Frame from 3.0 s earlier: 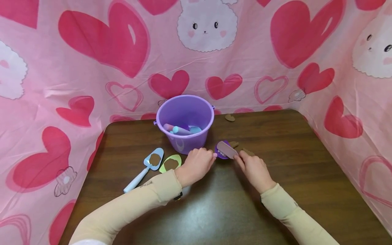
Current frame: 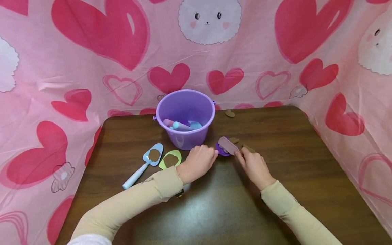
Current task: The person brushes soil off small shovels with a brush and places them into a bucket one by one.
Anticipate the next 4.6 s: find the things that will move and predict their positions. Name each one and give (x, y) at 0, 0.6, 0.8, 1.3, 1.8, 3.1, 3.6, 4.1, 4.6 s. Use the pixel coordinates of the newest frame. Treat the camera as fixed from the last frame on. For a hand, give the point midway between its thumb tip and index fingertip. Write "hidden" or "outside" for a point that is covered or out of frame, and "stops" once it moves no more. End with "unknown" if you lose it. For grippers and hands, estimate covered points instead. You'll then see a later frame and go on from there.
right hand: (239, 158) (238, 159) (240, 156) (240, 154) (239, 155) (240, 157) (242, 154) (245, 153) (247, 153)

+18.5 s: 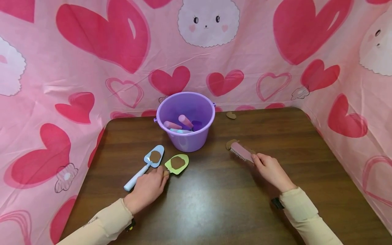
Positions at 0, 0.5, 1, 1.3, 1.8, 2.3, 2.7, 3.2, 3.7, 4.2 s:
pink brush: (244, 154) (243, 154) (238, 152) (231, 154) (230, 154) (234, 151) (227, 154) (236, 150) (233, 150) (228, 154)
green shovel with wooden handle: (168, 171) (191, 167) (209, 156) (213, 155) (214, 155) (215, 155) (216, 156) (217, 157) (217, 156) (213, 155)
left hand: (163, 178) (186, 173) (207, 160) (212, 160) (214, 160) (215, 161) (215, 161) (217, 163) (218, 162) (213, 160)
right hand: (255, 162) (253, 162) (248, 162) (240, 164) (238, 162) (240, 160) (237, 162) (243, 159) (241, 160) (236, 163)

